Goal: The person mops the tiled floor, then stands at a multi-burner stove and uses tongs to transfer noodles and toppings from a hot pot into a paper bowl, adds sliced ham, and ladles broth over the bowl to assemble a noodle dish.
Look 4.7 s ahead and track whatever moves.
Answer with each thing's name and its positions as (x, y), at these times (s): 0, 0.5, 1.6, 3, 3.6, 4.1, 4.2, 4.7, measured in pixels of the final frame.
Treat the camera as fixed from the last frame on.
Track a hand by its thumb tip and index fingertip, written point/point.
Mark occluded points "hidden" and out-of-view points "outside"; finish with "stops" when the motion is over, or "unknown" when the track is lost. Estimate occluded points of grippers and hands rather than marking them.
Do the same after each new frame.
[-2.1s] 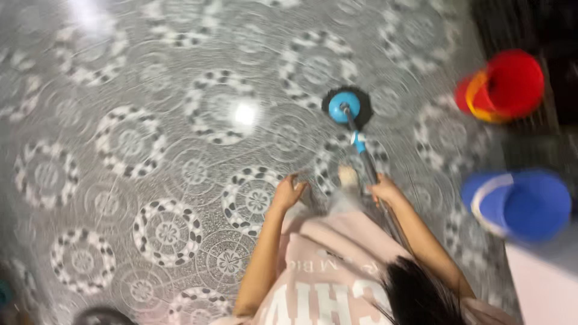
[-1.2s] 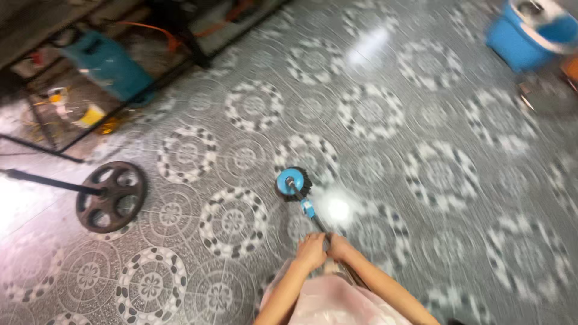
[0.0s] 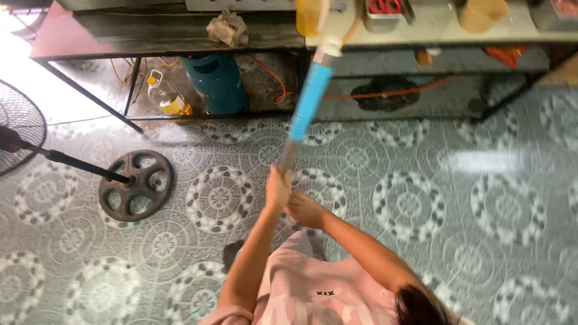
spin mop with blue head and grip: (287, 161) (262, 74) (262, 38) (295, 53) stops
metal tongs: (405, 7) (405, 7) (405, 7) (394, 23) outside outside outside outside
left hand: (289, 167)/(282, 167) (268, 78)/(260, 83) (265, 42)/(256, 36) (408, 40)/(400, 46) (464, 18)/(464, 14) outside outside outside
right hand: (289, 207)/(277, 201) (283, 96)/(280, 87) (258, 37)/(257, 38) (416, 38)/(417, 36) outside outside outside outside

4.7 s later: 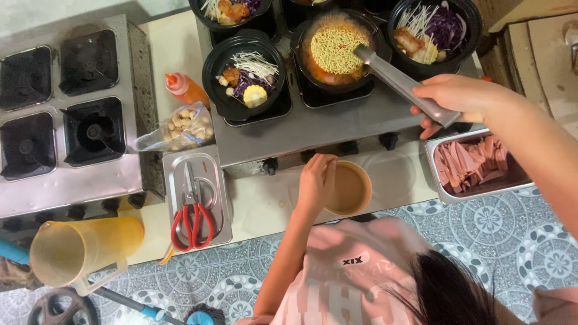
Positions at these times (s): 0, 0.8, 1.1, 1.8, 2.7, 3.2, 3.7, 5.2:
metal tongs: (404, 84) (386, 66) (403, 59) (394, 74) (414, 74) (389, 72) (372, 75) (348, 66)
block of instant noodles: (337, 50) (328, 38) (350, 34) (346, 43) (343, 48) (337, 49) (332, 55) (338, 51)
left hand: (334, 161)/(334, 159) (327, 167)/(326, 164) (330, 166)/(329, 162) (334, 167)/(332, 165) (335, 169)/(333, 167) (338, 169)/(337, 168) (341, 171)/(339, 168) (331, 156)/(329, 152)
right hand: (415, 88)/(412, 102) (402, 80)/(397, 84) (423, 85)/(420, 87) (409, 90)/(401, 91) (433, 80)/(431, 90) (409, 92)/(413, 91) (386, 102)/(397, 92) (364, 102)/(371, 73)

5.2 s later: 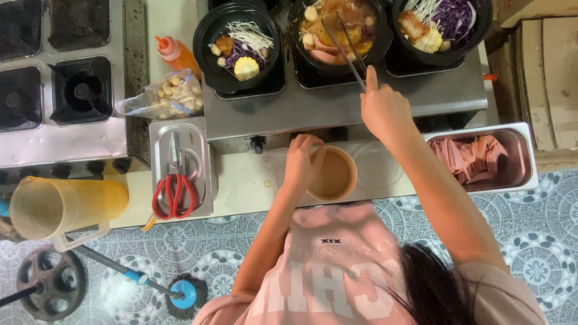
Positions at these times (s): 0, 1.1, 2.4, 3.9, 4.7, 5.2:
metal tongs: (350, 54) (373, 50) (361, 23) (356, 23) (363, 45) (367, 56)
block of instant noodles: (341, 36) (336, 34) (337, 19) (336, 22) (334, 23) (325, 21)
left hand: (322, 148)/(320, 143) (327, 151)/(311, 117) (327, 151)/(314, 115) (327, 148)/(316, 112) (327, 152)/(315, 115) (325, 152)/(314, 117)
right hand: (362, 95)/(374, 64) (393, 87)/(403, 59) (372, 59)/(385, 32) (371, 58)/(377, 29) (378, 79)/(387, 51) (386, 91)/(392, 60)

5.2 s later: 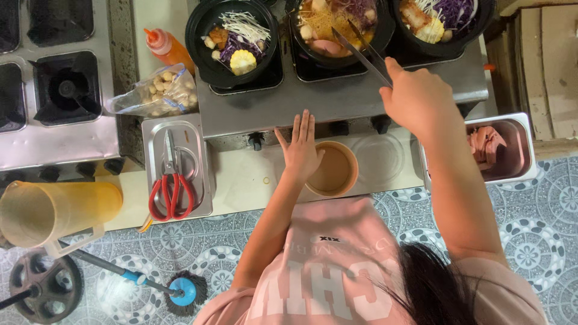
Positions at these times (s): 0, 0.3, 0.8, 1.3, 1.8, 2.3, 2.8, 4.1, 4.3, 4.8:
metal tongs: (366, 54) (360, 52) (364, 53) (348, 15) (342, 26) (362, 4) (365, 5) (344, 32) (349, 28) (343, 21)
block of instant noodles: (322, 18) (314, 7) (314, 7) (312, 8) (314, 3) outside outside (314, 1) stops
left hand: (322, 152)/(310, 116) (321, 152)/(310, 117) (322, 155)/(310, 118) (321, 154)/(309, 116) (320, 150)/(306, 115) (325, 139)/(301, 109) (324, 136)/(299, 106) (326, 147)/(308, 114) stops
right hand: (385, 91)/(391, 59) (376, 90)/(383, 60) (380, 89)/(387, 60) (364, 46)/(368, 13) (361, 51)/(364, 25) (386, 27)/outside (386, 22)/(384, 2) (365, 59)/(367, 40) (373, 51)/(375, 28) (364, 45)/(368, 24)

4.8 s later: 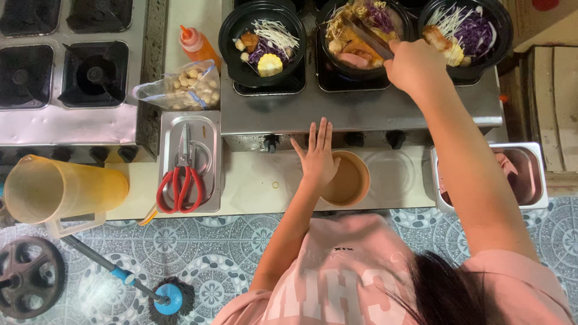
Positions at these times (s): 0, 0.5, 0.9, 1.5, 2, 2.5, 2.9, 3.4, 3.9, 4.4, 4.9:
metal tongs: (370, 39) (348, 45) (342, 47) (353, 38) (351, 49) (361, 41) (354, 50) (349, 54) (366, 47) (355, 53) (357, 46)
block of instant noodles: (348, 16) (346, 21) (345, 22) (342, 25) (341, 25) (338, 30) (340, 33) (343, 29) (338, 33) (342, 30) (337, 36)
right hand: (388, 62)/(393, 44) (374, 72)/(376, 50) (369, 75)/(370, 58) (381, 68)/(379, 44) (374, 78)/(371, 57) (378, 69)/(378, 46) (377, 81)/(377, 59) (372, 84)/(371, 59) (384, 76)/(385, 50) (379, 83)/(379, 57) (376, 72)/(373, 49)

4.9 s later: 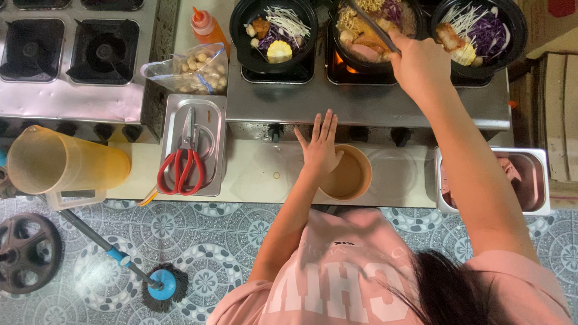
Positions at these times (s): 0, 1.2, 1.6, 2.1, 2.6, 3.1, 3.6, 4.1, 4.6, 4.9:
metal tongs: (375, 27) (363, 21) (361, 28) (395, 37) (397, 35) (382, 48) (385, 34) (404, 31) (412, 41) (400, 51)
block of instant noodles: (356, 15) (355, 15) (358, 13) (350, 22) (347, 26) (351, 27) (351, 15) (352, 17) (354, 19) (356, 15)
right hand: (392, 55)/(390, 31) (379, 42)/(379, 17) (378, 58)/(377, 35) (410, 61)/(415, 42) (412, 52)/(420, 39) (390, 62)/(395, 44) (399, 55)/(402, 41) (423, 50)/(429, 37) (433, 62)/(437, 44) (416, 72)/(420, 54)

